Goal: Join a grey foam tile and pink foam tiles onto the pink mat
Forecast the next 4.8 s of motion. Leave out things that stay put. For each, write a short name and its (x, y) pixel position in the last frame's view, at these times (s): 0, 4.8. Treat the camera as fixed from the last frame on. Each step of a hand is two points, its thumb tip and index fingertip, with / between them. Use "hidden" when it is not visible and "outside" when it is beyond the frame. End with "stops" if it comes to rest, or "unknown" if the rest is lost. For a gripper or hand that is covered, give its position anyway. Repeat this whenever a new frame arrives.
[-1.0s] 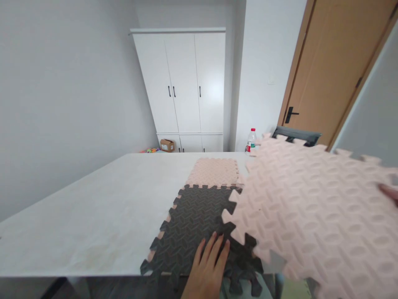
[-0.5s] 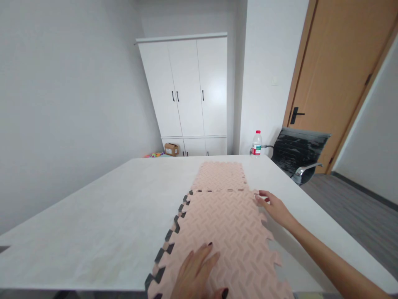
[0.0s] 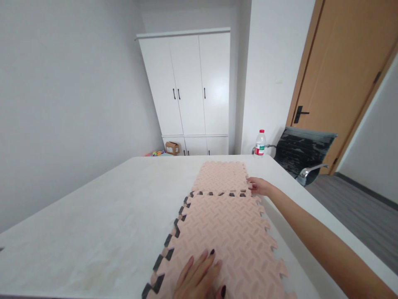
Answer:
pink foam tile: (221, 238) (95, 220)
pink foam tile: (222, 176) (310, 235)
left hand: (218, 286)/(220, 265) outside/(307, 296)
right hand: (245, 177)/(244, 180) (395, 292)/(387, 268)

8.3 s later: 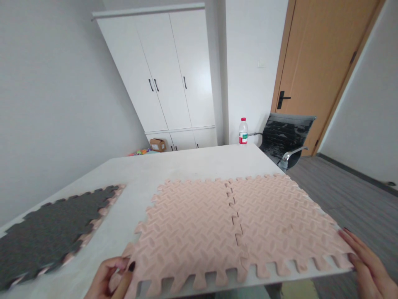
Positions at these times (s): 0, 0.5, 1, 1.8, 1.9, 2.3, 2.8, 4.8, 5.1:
grey foam tile: (53, 228) (53, 228) (53, 228) (53, 228) (53, 228) (53, 228) (53, 228) hidden (224, 124)
right hand: (352, 259)/(344, 238) (353, 258)/(343, 237) (352, 257)/(342, 237) (289, 209)/(278, 191) (252, 199)/(243, 185) (229, 198)/(226, 188) (227, 206)/(226, 189) (305, 210)/(302, 196) (305, 179)/(300, 171)

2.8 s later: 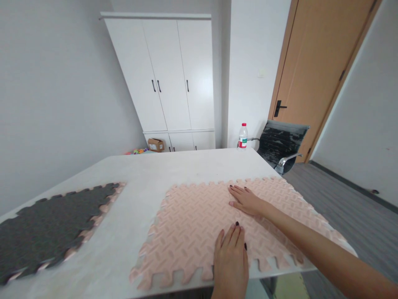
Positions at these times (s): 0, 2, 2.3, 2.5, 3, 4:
grey foam tile: (55, 224) hidden (228, 128) (251, 161) (248, 165) (246, 165)
right hand: (230, 204)/(229, 189) (301, 210)/(298, 197) (302, 181)/(297, 174) (293, 166)/(289, 165) (272, 171)/(270, 168) (268, 174)/(271, 171)

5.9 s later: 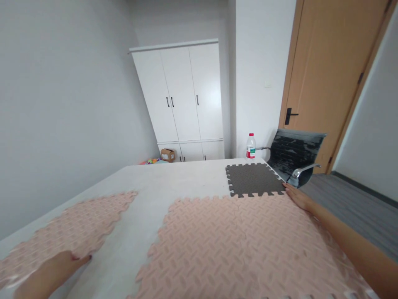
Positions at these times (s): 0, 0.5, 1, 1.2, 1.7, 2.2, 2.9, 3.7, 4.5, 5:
pink foam tile: hidden (132, 170) (207, 179) stops

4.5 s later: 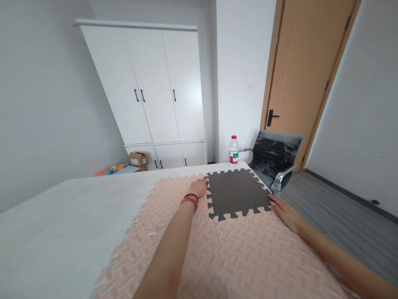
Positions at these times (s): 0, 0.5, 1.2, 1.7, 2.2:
left hand: (210, 187)/(208, 181) (211, 184)/(209, 177) (198, 236)/(204, 228) (196, 244)/(200, 232) (154, 248)/(151, 235)

